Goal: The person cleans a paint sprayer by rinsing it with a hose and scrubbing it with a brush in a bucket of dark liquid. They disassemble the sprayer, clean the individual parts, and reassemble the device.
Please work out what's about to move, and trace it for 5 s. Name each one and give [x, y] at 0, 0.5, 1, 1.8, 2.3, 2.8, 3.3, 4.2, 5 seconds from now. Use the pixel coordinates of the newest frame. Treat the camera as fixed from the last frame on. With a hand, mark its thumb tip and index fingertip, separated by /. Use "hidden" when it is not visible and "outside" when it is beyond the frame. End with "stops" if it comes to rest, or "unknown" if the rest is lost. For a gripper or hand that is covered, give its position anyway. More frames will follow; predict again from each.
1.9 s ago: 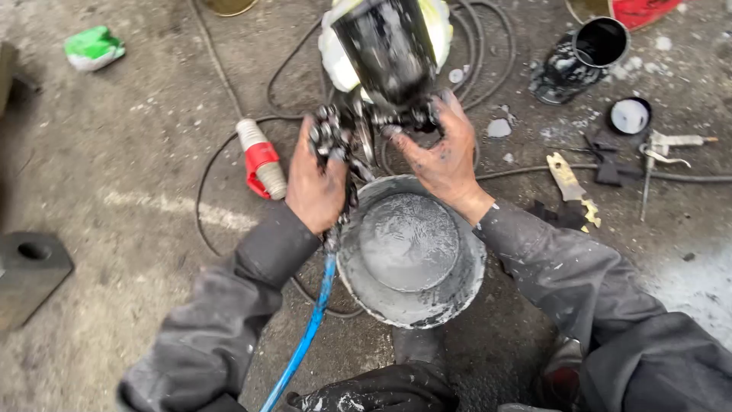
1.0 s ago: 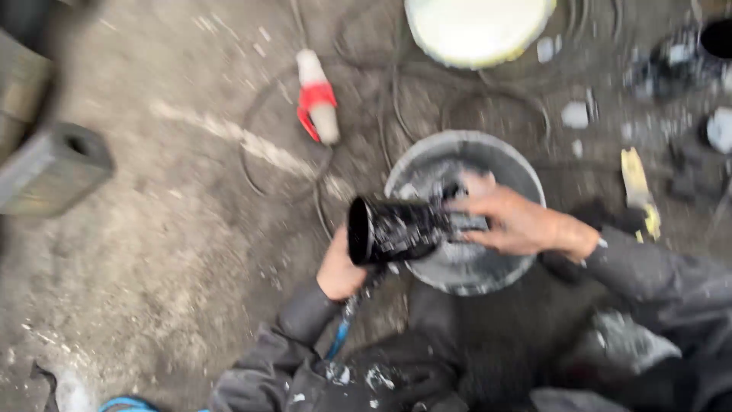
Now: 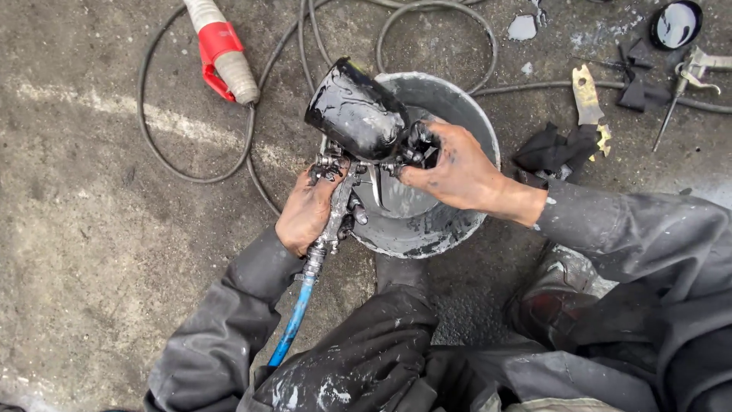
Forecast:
metal spray gun with blue hose: [343, 177] [352, 164] [355, 173] [366, 181] [351, 186] [352, 185] [346, 187] [363, 163] [355, 170]
paint-coated metal sprayer cup: [357, 111] [376, 100] [397, 105] [410, 111] [392, 135] [394, 126] [379, 137] [409, 85] [397, 111]
small black rag: [422, 145] [439, 143] [438, 154] [448, 162] [441, 170] [432, 178] [432, 172] [432, 154] [437, 163]
left hand: [335, 178]/[351, 167] [349, 166]/[360, 159] [356, 178]/[365, 160] [356, 191]/[383, 183] [358, 176]/[365, 172] [361, 173]/[360, 192] [354, 173]/[357, 189] [364, 156]/[380, 169] [366, 162]/[377, 177]
right hand: [405, 168]/[408, 137] [415, 160]/[412, 113] [391, 163]/[402, 148] [410, 171]/[430, 160] [407, 177]/[407, 147] [393, 205]/[399, 166] [401, 199]/[402, 168] [394, 165]/[414, 142] [420, 182]/[410, 143]

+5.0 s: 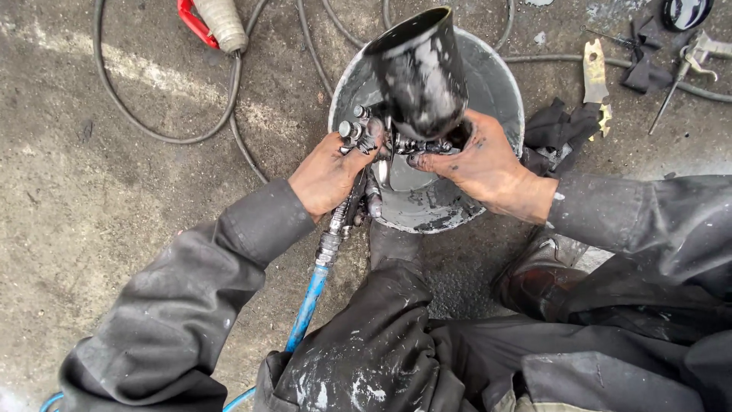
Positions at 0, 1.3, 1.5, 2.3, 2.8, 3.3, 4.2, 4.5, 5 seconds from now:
metal spray gun with blue hose: [368, 140] [372, 144] [369, 149] [377, 155] [381, 167] [389, 170] [392, 148] [317, 139] [266, 157]
paint-coated metal sprayer cup: [419, 74] [416, 76] [415, 85] [435, 84] [443, 101] [424, 141] [435, 116] [416, 122] [390, 117]
small black rag: [457, 135] [448, 142] [453, 145] [453, 158] [449, 170] [466, 167] [450, 97] [436, 99] hidden
left hand: [384, 131]/[391, 149] [381, 141]/[394, 159] [379, 143]/[396, 160] [376, 151]/[391, 175] [392, 160]/[400, 165] [388, 191]/[385, 164] [380, 187]/[375, 147] [310, 169]/[331, 151] [223, 193]/[287, 173]
right hand: [439, 155]/[428, 111] [437, 146]/[429, 117] [453, 128]/[438, 113] [445, 157]/[425, 154] [409, 182]/[420, 162] [440, 183]/[451, 172] [435, 156]/[421, 125] [439, 162]/[424, 114] [406, 90]/[416, 68]

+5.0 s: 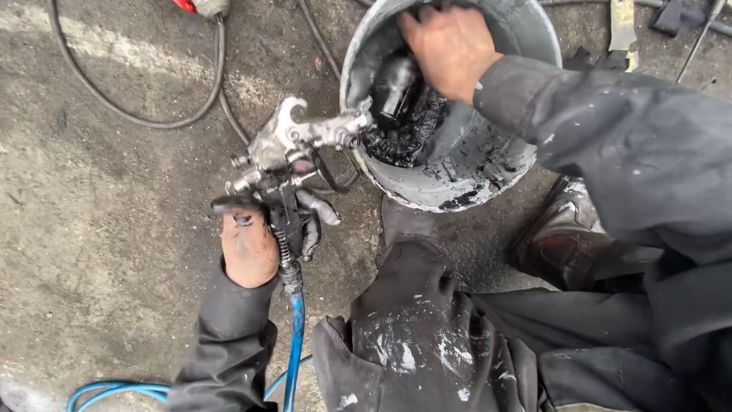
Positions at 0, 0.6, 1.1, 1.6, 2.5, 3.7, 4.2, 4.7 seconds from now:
metal spray gun with blue hose: [280, 154] [245, 161] [252, 166] [250, 168] [201, 147] [234, 159] [223, 174] [315, 202]
paint-coated metal sprayer cup: [398, 87] [381, 70] [400, 80] [417, 65] [400, 117] [420, 139] [420, 136] [395, 122]
left hand: [244, 202]/[303, 167] [180, 205]/[271, 172] [240, 204]/[192, 196] [229, 200]/[209, 197] [190, 182]/[201, 167] [201, 172]/[190, 160] [199, 165]/[191, 167] [109, 145]/[96, 139]
right hand: [414, 55]/[424, 28] [419, 61]/[431, 56] [415, 57]/[432, 31] [413, 87]/[427, 23] [384, 126]/[392, 110] [418, 154]/[394, 100] [426, 166]/[415, 107] [422, 153]/[404, 93]

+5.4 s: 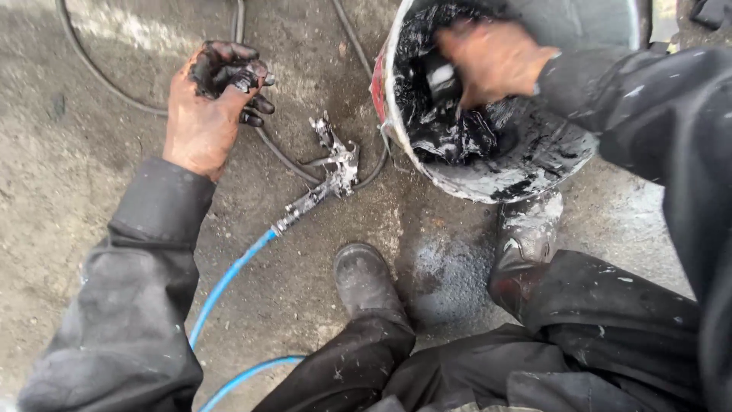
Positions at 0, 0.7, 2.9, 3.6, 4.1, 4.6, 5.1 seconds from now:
paint-coated metal sprayer cup: [441, 78] [542, 51] [507, 68] [522, 97] [434, 53] [441, 102] [436, 131]
grey paint-stained bucket: [509, 86] [509, 86] [509, 86] [509, 86] [499, 94] [503, 101] [509, 102]
left hand: [257, 80]/[240, 67] [302, 42]/[292, 23] [378, 38]/[374, 24] [390, 40]/[384, 18] [415, 46]/[424, 15] [423, 43]/[435, 2] [400, 56]/outside
right hand: [466, 108]/[445, 39] [542, 91]/[523, 18] [548, 72]/outside [522, 161]/[521, 53] [458, 94]/[457, 52] [426, 100]/[460, 44] [456, 169]/[428, 100]

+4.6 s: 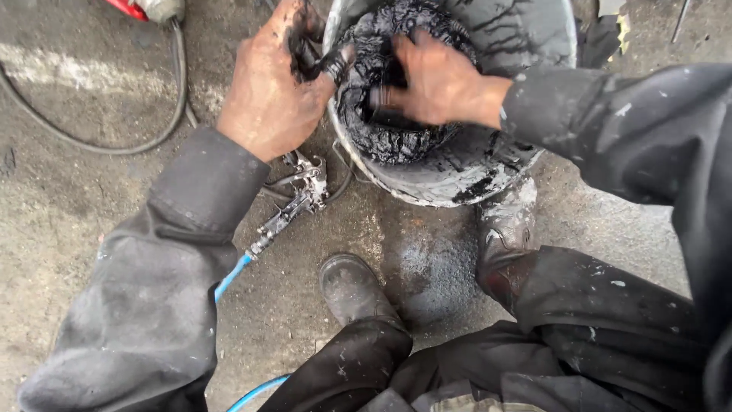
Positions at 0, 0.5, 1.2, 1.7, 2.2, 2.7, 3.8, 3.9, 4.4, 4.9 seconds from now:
paint-coated metal sprayer cup: [391, 97] [391, 129] [404, 103] [393, 112] [398, 108] [403, 89] [423, 89] [428, 87] [414, 100] [402, 91]
grey paint-stained bucket: [450, 89] [453, 89] [450, 98] [471, 92] [475, 94] [483, 96] [471, 97] [469, 96] [462, 92] [461, 80]
left hand: [340, 53]/[339, 10] [320, 69]/[336, 3] [332, 82]/[340, 28] [370, 84]/outside [374, 78]/outside [375, 70]/outside [367, 68]/outside [365, 70]/outside [355, 71]/outside [351, 75]/outside
right hand: [375, 99]/[400, 34] [418, 165]/[377, 98] [428, 118]/[386, 73] [424, 112]/[376, 85] [430, 104]/[383, 98] [424, 98]/[384, 101] [471, 90]/[410, 47] [483, 53]/[412, 50] [468, 73]/[394, 75] [438, 83]/[391, 100]

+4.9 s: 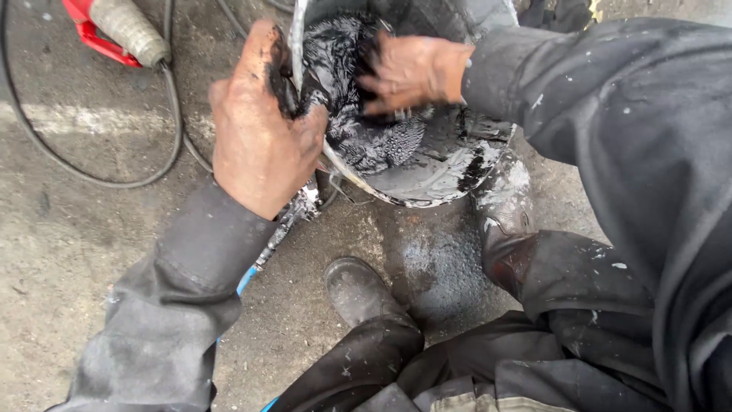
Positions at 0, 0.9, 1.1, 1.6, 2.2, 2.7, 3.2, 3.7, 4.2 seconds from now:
paint-coated metal sprayer cup: [383, 97] [373, 75] [388, 101] [389, 92] [389, 134] [392, 65] [409, 14] [362, 24] [352, 37]
grey paint-stained bucket: [406, 89] [402, 79] [406, 85] [397, 84] [414, 85] [398, 81] [397, 79] [383, 74] [385, 74]
left hand: [304, 100]/[292, 31] [304, 84]/[292, 11] [308, 85]/[285, 11] [302, 89]/[293, 30] [322, 80]/[308, 19] [299, 82]/[296, 26] [287, 70]/outside [264, 68]/outside [269, 69]/[271, 15]
right hand: [417, 84]/[374, 107] [394, 42]/[368, 51] [418, 112]/[371, 53] [474, 66]/[376, 97] [417, 114]/[368, 108] [413, 101]/[377, 47] outside [386, 75]/[366, 14] outside/[324, 33]

